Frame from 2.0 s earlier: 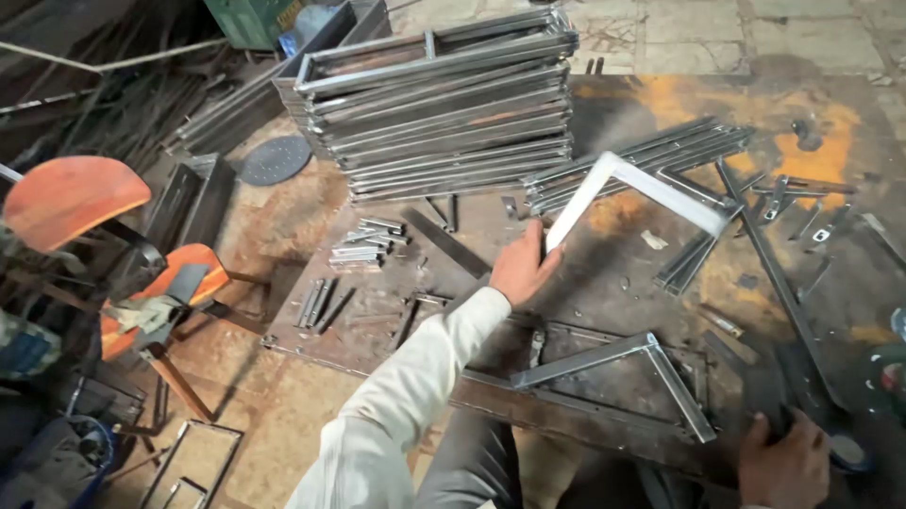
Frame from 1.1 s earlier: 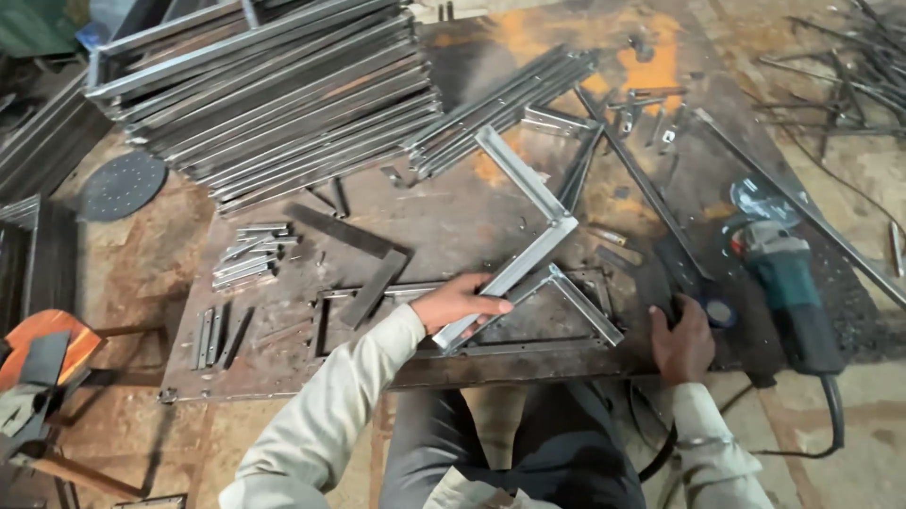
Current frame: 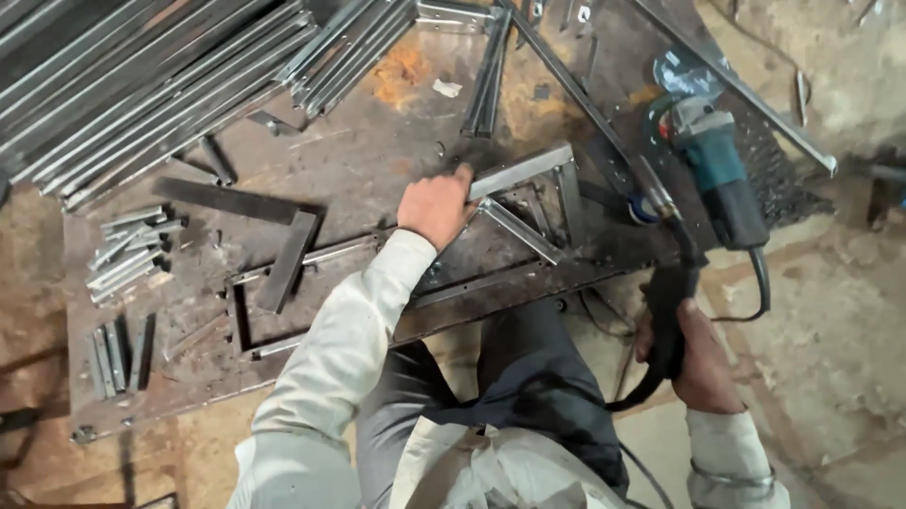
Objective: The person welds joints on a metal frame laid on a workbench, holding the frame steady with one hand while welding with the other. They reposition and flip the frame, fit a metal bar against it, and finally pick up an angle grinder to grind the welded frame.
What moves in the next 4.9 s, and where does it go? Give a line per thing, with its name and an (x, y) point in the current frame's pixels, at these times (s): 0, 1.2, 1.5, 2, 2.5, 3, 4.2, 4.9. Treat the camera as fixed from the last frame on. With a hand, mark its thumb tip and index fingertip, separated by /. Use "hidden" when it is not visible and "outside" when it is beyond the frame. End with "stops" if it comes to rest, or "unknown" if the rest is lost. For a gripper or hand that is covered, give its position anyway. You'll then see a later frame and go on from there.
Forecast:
three-segment square-tube metal frame: (545, 163) (564, 165) (564, 166) (555, 175) stops
black MIG welding torch: (671, 276) (626, 266) (621, 266) (617, 264) (625, 262) stops
left hand: (479, 199)/(459, 181) (483, 177)/(479, 165) (482, 178)/(476, 168) (462, 188)/(465, 178) (482, 185)/(475, 178) (479, 187)/(477, 171) (477, 190)/(476, 167) (472, 186)/(472, 175)
right hand: (694, 297)/(650, 297) (636, 300)/(621, 313) (631, 299)/(616, 295) (625, 299)/(619, 322) (634, 293)/(622, 318) stops

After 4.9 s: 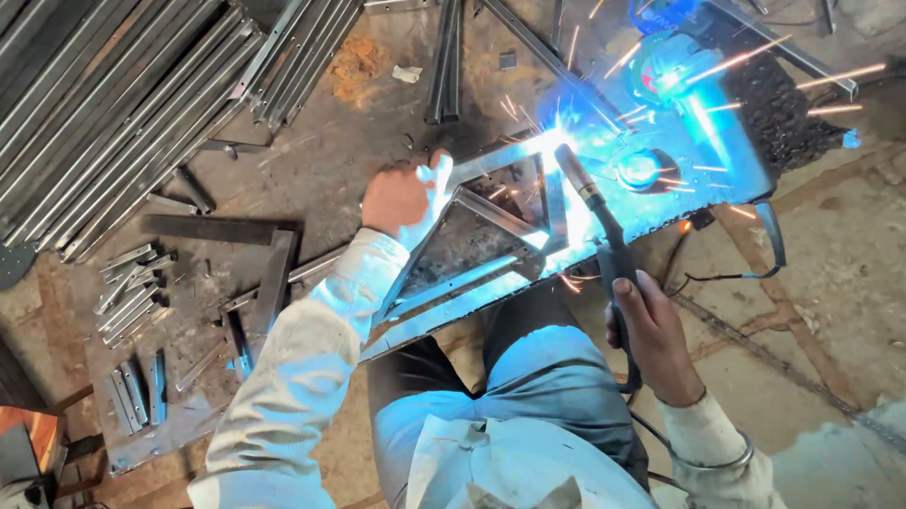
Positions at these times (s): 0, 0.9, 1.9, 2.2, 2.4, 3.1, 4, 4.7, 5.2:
three-segment square-tube metal frame: (527, 148) (505, 184) (493, 192) (494, 189) (495, 189) stops
black MIG welding torch: (613, 243) (629, 241) (560, 263) (564, 263) (568, 266) (578, 252) (561, 258) (565, 254) (566, 251)
left hand: (437, 181)/(435, 168) (456, 210)/(434, 233) (450, 247)/(426, 229) (448, 245)/(428, 227) (448, 245)/(428, 228) (449, 246)/(430, 229) (449, 245)/(430, 213) stops
right hand: (622, 280)/(616, 299) (645, 278)/(630, 295) (571, 289)/(569, 298) (575, 292)/(571, 294) (583, 298)/(579, 299) (586, 281)/(583, 303) (574, 284)/(570, 305) stops

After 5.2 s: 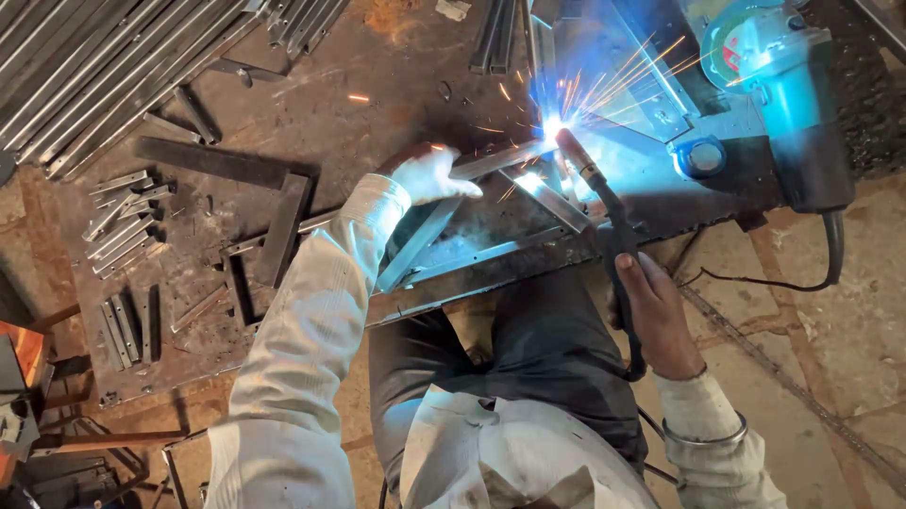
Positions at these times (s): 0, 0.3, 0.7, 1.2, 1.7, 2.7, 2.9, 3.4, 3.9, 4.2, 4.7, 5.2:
three-segment square-tube metal frame: (538, 144) (538, 143) (539, 141) (535, 134) (508, 144) (506, 147) (503, 143) (505, 150) (487, 171) (477, 171) (476, 171) (485, 169)
black MIG welding torch: (616, 221) (615, 219) (647, 222) (647, 220) (684, 150) (679, 119) (665, 108) (649, 50) (648, 68) stops
steel try square: (263, 181) (263, 181) (263, 181) (263, 181) (263, 181) (263, 181) (263, 181) (263, 181) (263, 181) (241, 158) (250, 153) (362, 121)
left hand: (481, 195)/(458, 160) (474, 194)/(454, 164) (477, 195)/(452, 167) (470, 179)/(440, 157) (455, 193)/(419, 175) (449, 203)/(416, 182) (449, 202)/(415, 183) (444, 207)/(424, 186) (418, 215)/(395, 181) (297, 218)/(262, 213) (292, 221)/(256, 213) (367, 202)/(331, 177)
right hand: (625, 255)/(610, 273) (625, 253)/(610, 273) (652, 252)/(634, 268) (655, 254)/(634, 266) (686, 192)/(670, 202) (693, 154)/(680, 165) (662, 147)/(653, 155) (647, 85)/(679, 53) (516, 137)/(517, 91) (505, 133)/(515, 87) (511, 121)/(523, 80) (518, 123)/(531, 77)

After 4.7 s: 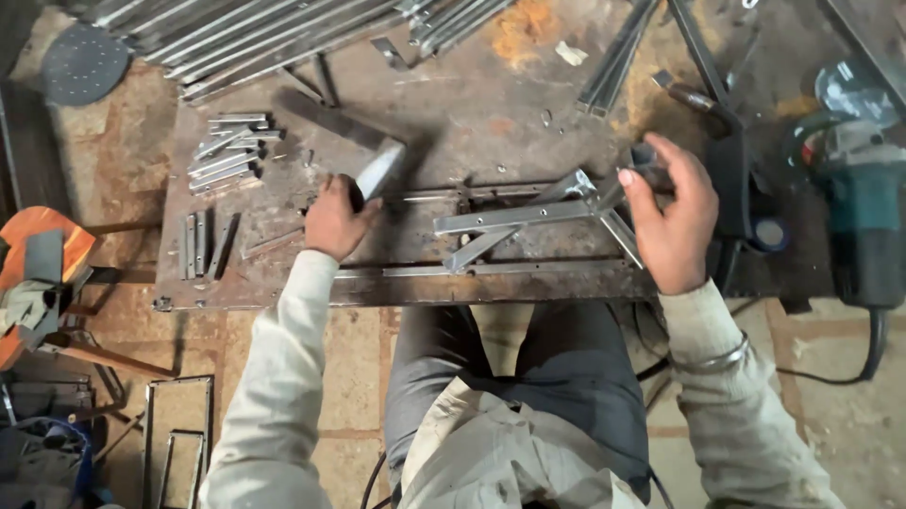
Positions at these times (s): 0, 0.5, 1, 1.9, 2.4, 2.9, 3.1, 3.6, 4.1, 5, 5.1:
three-segment square-tube metal frame: (583, 208) (590, 209) (602, 210) (606, 207) (617, 202) (616, 206) (617, 205) (617, 201) (604, 212) (460, 167) (429, 134)
steel try square: (365, 141) (492, 141) (603, 147) (619, 141) (598, 139) (586, 138) (588, 135) (600, 129) (378, 127) (285, 97) (285, 97)
left hand: (379, 209)/(349, 193) (475, 208)/(448, 178) (526, 223)/(516, 203) (541, 223)/(535, 205) (543, 222)/(537, 201) (539, 224)/(534, 201) (540, 223)/(537, 200) (542, 221)/(536, 199) (403, 165)/(377, 167) (409, 157)/(385, 118) (402, 105)/(379, 58)
right hand: (630, 174)/(653, 146) (635, 178)/(659, 145) (646, 184)/(658, 141) (641, 184)/(655, 143) (644, 182)/(659, 145) (645, 186)/(661, 149) (645, 186)/(660, 145) (642, 183)/(658, 144) (634, 269)/(664, 234) (685, 264)/(714, 247) (677, 265)/(706, 248)

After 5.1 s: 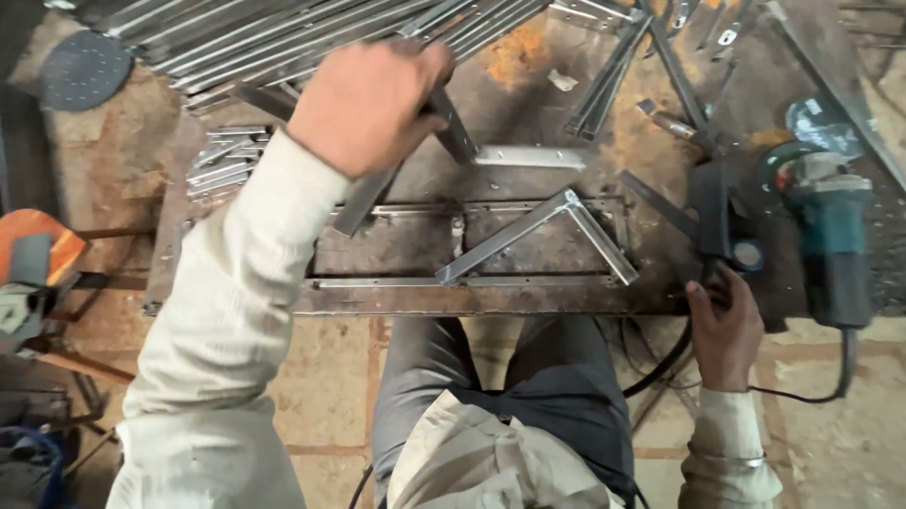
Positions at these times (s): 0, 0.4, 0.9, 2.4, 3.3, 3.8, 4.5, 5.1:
three-segment square-tube metal frame: (467, 150) (462, 132) (455, 99) (610, 224) (631, 231) (632, 230) (622, 230) (622, 232)
steel try square: (354, 177) (354, 177) (354, 177) (362, 150) (657, 169) (672, 164) (644, 153) (644, 150)
left hand: (441, 124)/(424, 80) (467, 79)/(439, 36) outside/(430, 14) (390, 194)/(362, 190) (566, 236)/(564, 216) (578, 237)/(580, 215) stops
right hand: (691, 283)/(719, 267) (696, 286)/(727, 274) (693, 300)/(722, 285) (658, 209)/(673, 190) (683, 208)/(680, 195) (684, 213)/(685, 203) (677, 217)/(688, 206) (688, 227)/(709, 179)

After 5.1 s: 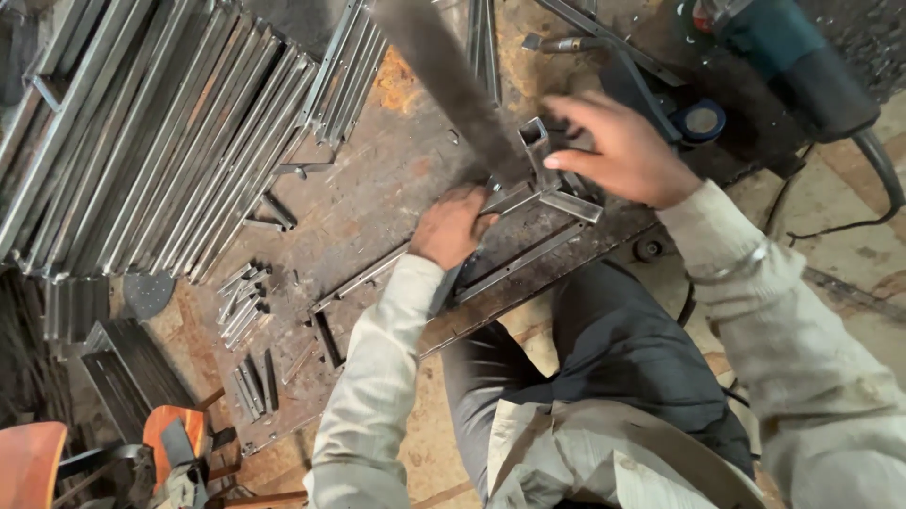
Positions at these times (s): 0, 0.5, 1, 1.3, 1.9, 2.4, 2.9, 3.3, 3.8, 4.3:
three-segment square-tube metal frame: (538, 184) (547, 200) (547, 200) (544, 204) (523, 180) (523, 181) (521, 186) stops
black MIG welding torch: (630, 85) (632, 107) (629, 109) (666, 148) (638, 287) (568, 264) (570, 262) (568, 262) (569, 267) (570, 270)
steel try square: (478, 116) (284, 215) (295, 303) (294, 290) stops
left hand: (497, 217)/(483, 194) (360, 229)/(340, 233) (342, 266)/(324, 279) (428, 299)/(402, 259) (422, 283)/(418, 275) (425, 295)/(419, 276) stops
right hand: (552, 164)/(549, 106) (631, 164)/(669, 115) (624, 152)/(660, 117) (650, 206)/(657, 169) (655, 331)/(650, 327) (572, 302)/(590, 308) (570, 300)/(591, 300) stops

